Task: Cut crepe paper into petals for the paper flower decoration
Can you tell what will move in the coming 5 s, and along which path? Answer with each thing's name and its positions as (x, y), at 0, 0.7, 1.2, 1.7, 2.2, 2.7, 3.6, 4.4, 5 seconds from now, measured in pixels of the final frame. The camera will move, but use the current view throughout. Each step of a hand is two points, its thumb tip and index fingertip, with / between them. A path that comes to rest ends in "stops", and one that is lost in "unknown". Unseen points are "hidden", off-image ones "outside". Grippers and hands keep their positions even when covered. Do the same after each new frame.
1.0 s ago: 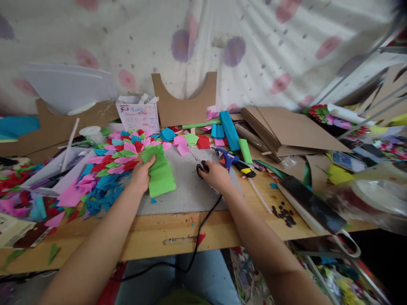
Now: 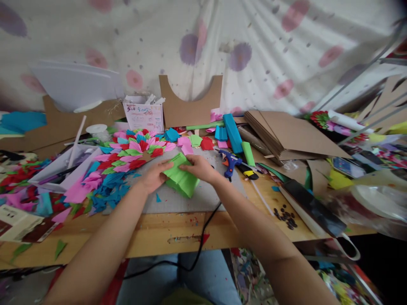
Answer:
black-handled scissors: (199, 170) (202, 174) (202, 174) (202, 174) (202, 174) (199, 165) (208, 170) (186, 177) (188, 173)
folded green crepe paper: (181, 175) (183, 180) (181, 178) (175, 160) (177, 156) (161, 155) (164, 155) stops
left hand: (175, 163)/(177, 160) (184, 181)/(183, 175) (182, 178)/(181, 172) (162, 163)/(160, 157) (158, 159)/(152, 154) (158, 158)/(154, 154) (159, 159)/(156, 155) (163, 159)/(160, 155) (163, 160)/(161, 158)
right hand: (179, 168)/(183, 168) (178, 176)/(182, 174) (176, 174)/(179, 170) (190, 157)/(189, 151) (209, 152)/(211, 152) (201, 170)/(201, 167) (211, 177)/(211, 177) (187, 182)/(187, 193) (193, 175)/(188, 190)

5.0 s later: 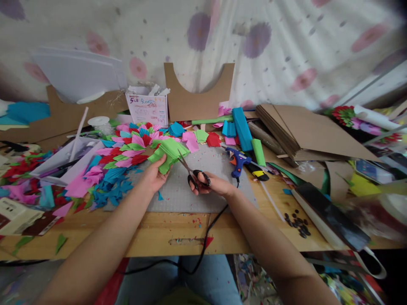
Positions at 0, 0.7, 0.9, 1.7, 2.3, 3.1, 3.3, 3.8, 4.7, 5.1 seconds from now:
black-handled scissors: (192, 174) (190, 174) (190, 175) (191, 174) (191, 172) (190, 174) (192, 172) (192, 172) (194, 168) (202, 165)
folded green crepe paper: (169, 153) (169, 156) (169, 156) (170, 156) (173, 158) (173, 158) (175, 159) (176, 160) (176, 161) (172, 155)
left hand: (166, 156)/(163, 154) (174, 156)/(168, 151) (173, 156)/(168, 151) (173, 157)/(168, 153) (178, 159)/(173, 153) (177, 159)/(173, 155) (181, 162)/(178, 156) (180, 161)/(177, 155) (182, 163)/(180, 159) (173, 158)/(170, 152)
right hand: (198, 175)/(192, 190) (189, 180)/(193, 188) (190, 180)/(194, 189) (190, 181)/(196, 187) (191, 176)/(193, 186) (189, 178)/(194, 187) (190, 174)/(192, 186) (189, 175)/(195, 184) (190, 171)/(197, 182) (205, 166)/(198, 179)

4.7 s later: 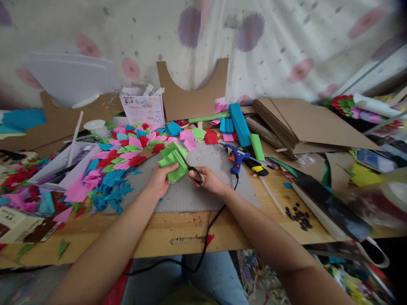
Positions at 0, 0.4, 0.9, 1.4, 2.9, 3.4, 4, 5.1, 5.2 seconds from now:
black-handled scissors: (189, 168) (198, 164) (193, 177) (192, 176) (190, 169) (190, 168) (192, 167) (194, 167) (200, 159)
folded green crepe paper: (174, 161) (169, 155) (166, 155) (168, 155) (173, 158) stops
left hand: (180, 163)/(178, 159) (170, 158)/(167, 153) (162, 156)/(161, 153) (165, 157)/(163, 153) (176, 159)/(173, 155) (182, 161)/(177, 157) stops
right hand: (187, 171)/(195, 181) (202, 164)/(197, 178) (205, 175)/(200, 195) (203, 173)/(198, 191) (202, 167)/(194, 187) (202, 167)/(190, 187) (203, 164)/(193, 183) (205, 165)/(198, 180) (213, 157)/(199, 176)

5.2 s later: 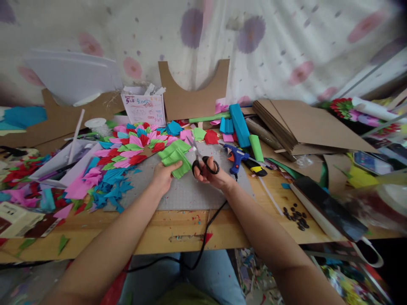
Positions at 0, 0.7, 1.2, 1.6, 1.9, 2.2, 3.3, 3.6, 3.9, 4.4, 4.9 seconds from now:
black-handled scissors: (200, 158) (195, 175) (195, 173) (196, 173) (194, 172) (191, 169) (192, 168) (193, 170) (193, 167) (195, 166) (199, 165)
left hand: (182, 161)/(179, 156) (164, 155)/(163, 153) (164, 155)/(163, 152) (164, 155)/(163, 152) (171, 157)/(170, 152) (175, 157)/(172, 152) (176, 159)/(174, 153) (184, 162)/(180, 159) (183, 162)/(179, 157) (185, 163)/(181, 159) (165, 158)/(165, 156)
right hand: (212, 157)/(198, 175) (211, 173)/(201, 191) (213, 171)/(201, 191) (214, 170)/(201, 190) (211, 171)/(197, 191) (207, 169)/(191, 188) (199, 168)/(197, 182) (205, 168)/(193, 185) (202, 167)/(198, 181) (202, 163)/(199, 178) (211, 168)/(199, 185)

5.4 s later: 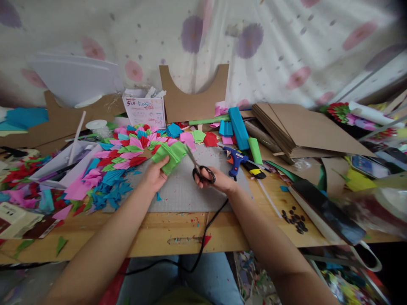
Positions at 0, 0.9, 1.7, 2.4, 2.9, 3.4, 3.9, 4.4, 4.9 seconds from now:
black-handled scissors: (198, 168) (203, 162) (208, 161) (202, 161) (204, 159) (196, 176) stops
folded green crepe paper: (170, 156) (185, 170) (182, 168) (182, 167) (179, 163) (173, 166) stops
left hand: (170, 155)/(167, 154) (191, 173)/(189, 165) (186, 170)/(183, 165) (183, 171)/(181, 164) (181, 163)/(181, 159) (178, 163)/(176, 158) (178, 165)/(175, 161) stops
right hand: (203, 171)/(198, 184) (193, 171)/(202, 164) (195, 170)/(201, 163) (189, 174)/(196, 167) (193, 165)/(198, 164) (193, 184)/(198, 186) stops

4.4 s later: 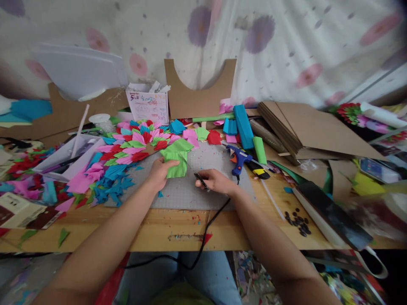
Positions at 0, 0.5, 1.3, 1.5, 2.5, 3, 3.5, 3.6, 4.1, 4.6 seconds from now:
black-handled scissors: (198, 176) (198, 176) (198, 175) (197, 174) (199, 174) (203, 165) (209, 159) (213, 155) (211, 156) (202, 173)
folded green crepe paper: (176, 164) (176, 165) (178, 168) (178, 168) (179, 170) (177, 170) (189, 172) (190, 166) (187, 163) (175, 156)
left hand: (182, 162)/(179, 159) (181, 162)/(179, 159) (183, 165)/(181, 162) (183, 165)/(181, 162) (183, 168)/(183, 166) (184, 168)/(182, 165) (193, 175)/(191, 171) (193, 168)/(192, 163) (190, 159)/(186, 157) (179, 153)/(177, 152)
right hand: (193, 184)/(202, 187) (193, 182)/(202, 186) (192, 181)/(203, 185) (193, 179)/(202, 185) (198, 179)/(206, 185) (201, 171)/(202, 177) (192, 170)/(200, 162) (196, 162)/(206, 158) (195, 161)/(204, 158) (196, 182)/(203, 183)

